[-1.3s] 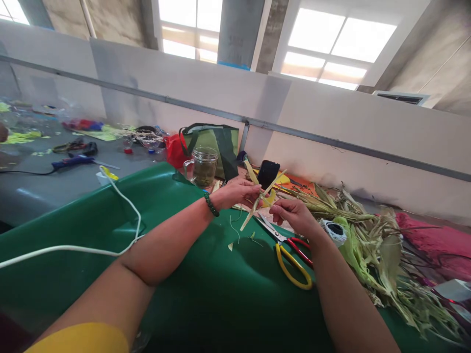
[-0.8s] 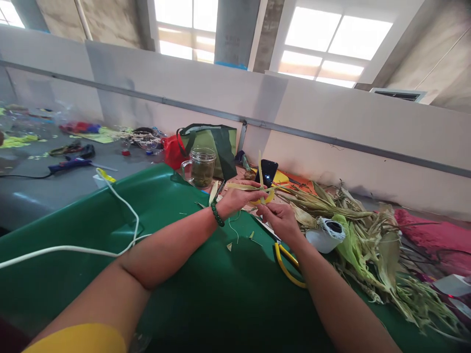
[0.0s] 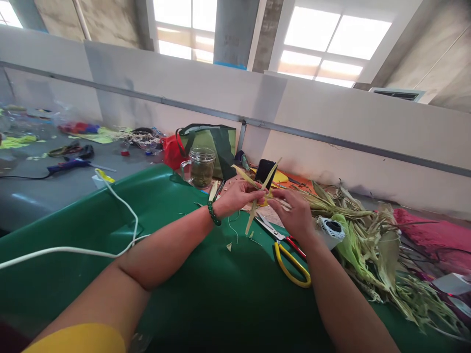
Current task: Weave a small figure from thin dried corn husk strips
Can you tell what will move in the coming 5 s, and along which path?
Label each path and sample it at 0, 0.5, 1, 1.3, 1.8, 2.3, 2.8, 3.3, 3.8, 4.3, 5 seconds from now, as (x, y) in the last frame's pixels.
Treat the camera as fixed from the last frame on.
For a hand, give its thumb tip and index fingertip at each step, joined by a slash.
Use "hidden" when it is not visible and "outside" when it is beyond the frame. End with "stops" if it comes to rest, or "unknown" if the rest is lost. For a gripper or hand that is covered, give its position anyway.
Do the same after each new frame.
corn husk strip figure: (261, 193) (260, 201) (262, 200) (261, 203) (258, 192) (260, 195) (264, 195) (263, 195) (260, 198) (264, 199) (267, 196)
left hand: (272, 194)/(267, 195) (272, 208)/(269, 214) (273, 190)/(270, 208) (270, 207)/(266, 215) (252, 187)/(256, 185) (264, 195)/(254, 206) (274, 199)/(265, 206) (271, 198)/(267, 205) (262, 199)/(264, 200) (263, 207)/(266, 206) (272, 206)/(271, 202)
right hand: (271, 197)/(271, 202) (270, 198)/(272, 209) (275, 192)/(273, 201) (293, 185)/(292, 189) (255, 211)/(256, 214) (267, 200)/(267, 197) (267, 202)/(261, 206) (266, 205)/(258, 209) (261, 206)/(256, 211) (261, 201)/(261, 206) (268, 195)/(272, 202)

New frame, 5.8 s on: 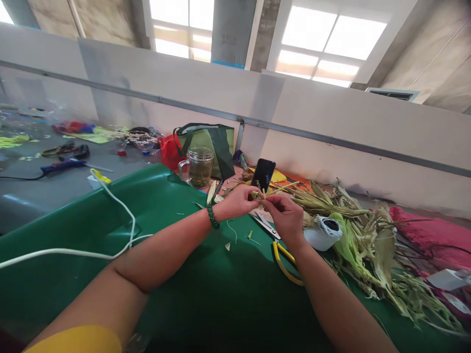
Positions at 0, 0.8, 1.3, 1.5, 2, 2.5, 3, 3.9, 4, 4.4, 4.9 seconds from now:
left hand: (263, 203)/(264, 203) (275, 207)/(266, 209) (274, 207)/(264, 206) (273, 211)/(264, 208) (262, 205)/(258, 207) (257, 205)/(251, 207) (273, 210)/(257, 212) (273, 220)/(263, 219) unknown
right hand: (262, 199)/(263, 200) (269, 197)/(266, 197) (271, 195)/(271, 197) (270, 199)/(269, 199) (267, 202)/(266, 207) (265, 204)/(263, 207) (264, 203)/(267, 199) (267, 202)/(267, 201) (266, 204)/(268, 209) (289, 186)/(278, 192) (286, 186)/(282, 194)

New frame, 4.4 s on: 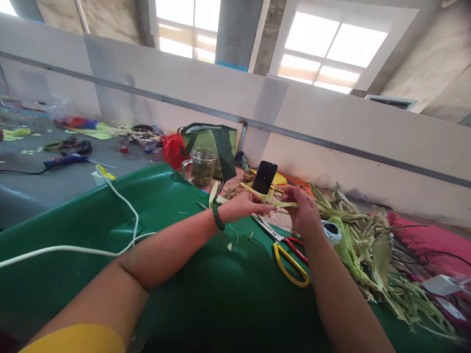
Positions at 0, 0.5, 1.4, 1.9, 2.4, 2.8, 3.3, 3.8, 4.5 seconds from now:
corn husk strip figure: (269, 198) (264, 192) (264, 192) (265, 196) (267, 209) (268, 199) (271, 210) (269, 211) (266, 202)
left hand: (277, 212)/(273, 212) (273, 200)/(267, 200) (270, 190)/(264, 189) (269, 200)/(265, 198) (278, 219)/(270, 219) (275, 192)/(271, 201) (272, 219)/(271, 222) (280, 214)/(268, 220) (272, 198)/(266, 205)
right hand: (292, 189)/(281, 194) (289, 189)/(284, 197) (265, 200)/(267, 211) (275, 198)/(278, 209) (277, 196)/(280, 207) (267, 208)/(270, 217) (268, 205)/(272, 215) (273, 206)/(273, 212) (284, 195)/(274, 206)

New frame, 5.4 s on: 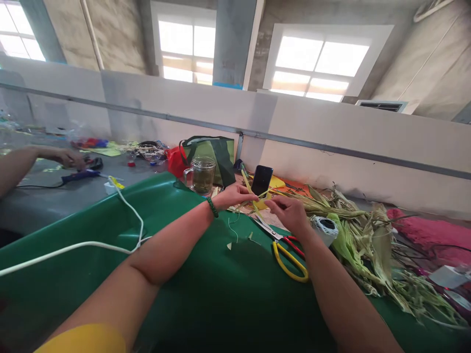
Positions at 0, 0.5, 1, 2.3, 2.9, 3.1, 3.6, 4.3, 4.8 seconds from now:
corn husk strip figure: (258, 199) (264, 221) (258, 210) (254, 189) (257, 198) (259, 198) (259, 201) (258, 198) (258, 196)
left hand: (262, 200)/(251, 207) (271, 223)/(262, 222) (268, 214)/(257, 217) (258, 180)/(259, 189) (262, 197)/(261, 199) (263, 196)/(263, 201) (266, 204)/(262, 207) (255, 195)/(259, 193) (261, 197)/(262, 204)
right hand: (262, 202)/(264, 209) (258, 206)/(257, 212) (262, 213)/(268, 222) (260, 201)/(260, 217) (262, 203)/(265, 218) (263, 199)/(261, 205) (271, 193)/(272, 204) (262, 197)/(252, 213) (260, 199)/(261, 201)

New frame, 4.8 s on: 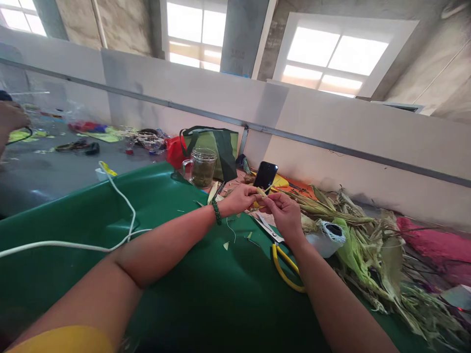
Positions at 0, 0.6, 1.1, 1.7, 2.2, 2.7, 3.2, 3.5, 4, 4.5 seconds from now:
left hand: (264, 196)/(264, 203) (271, 195)/(272, 199) (269, 197)/(271, 195) (274, 202)/(275, 201) (275, 204)/(274, 201) (269, 198)/(269, 197) (268, 200)/(270, 202) (270, 204)/(271, 204) (273, 197)/(270, 202) (271, 201)/(270, 204)
right hand: (263, 197)/(263, 200) (264, 200)/(259, 202) (264, 199)/(263, 204) (268, 195)/(270, 201) (271, 193)/(275, 200) (269, 205)/(262, 200) (267, 198)/(269, 194) (269, 197)/(269, 198) (270, 197)/(272, 196) (270, 200)/(267, 199)

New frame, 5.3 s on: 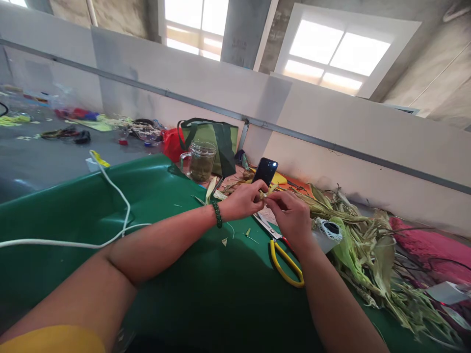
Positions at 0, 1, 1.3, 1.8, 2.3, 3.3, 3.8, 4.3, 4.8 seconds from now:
corn husk strip figure: (266, 195) (268, 200) (268, 203) (268, 195) (265, 189) (267, 191) (273, 194) (261, 185) (251, 172)
scissors with yellow and red handles: (277, 240) (277, 240) (277, 240) (277, 240) (277, 240) (277, 240) (277, 240) (279, 240) (333, 267)
left hand: (260, 203)/(269, 195) (282, 218)/(267, 221) (281, 220)/(268, 224) (281, 208)/(270, 214) (277, 192)/(269, 198) (270, 198)/(266, 192) (278, 202)/(272, 201) (266, 188)/(261, 189) (260, 168)/(252, 171)
right hand: (267, 198)/(266, 201) (271, 193)/(271, 192) (284, 185)/(281, 196) (278, 189)/(282, 203) (260, 198)/(259, 206) (281, 186)/(279, 190) (274, 191)/(277, 201) (285, 251)/(284, 243) (323, 281)/(319, 249)

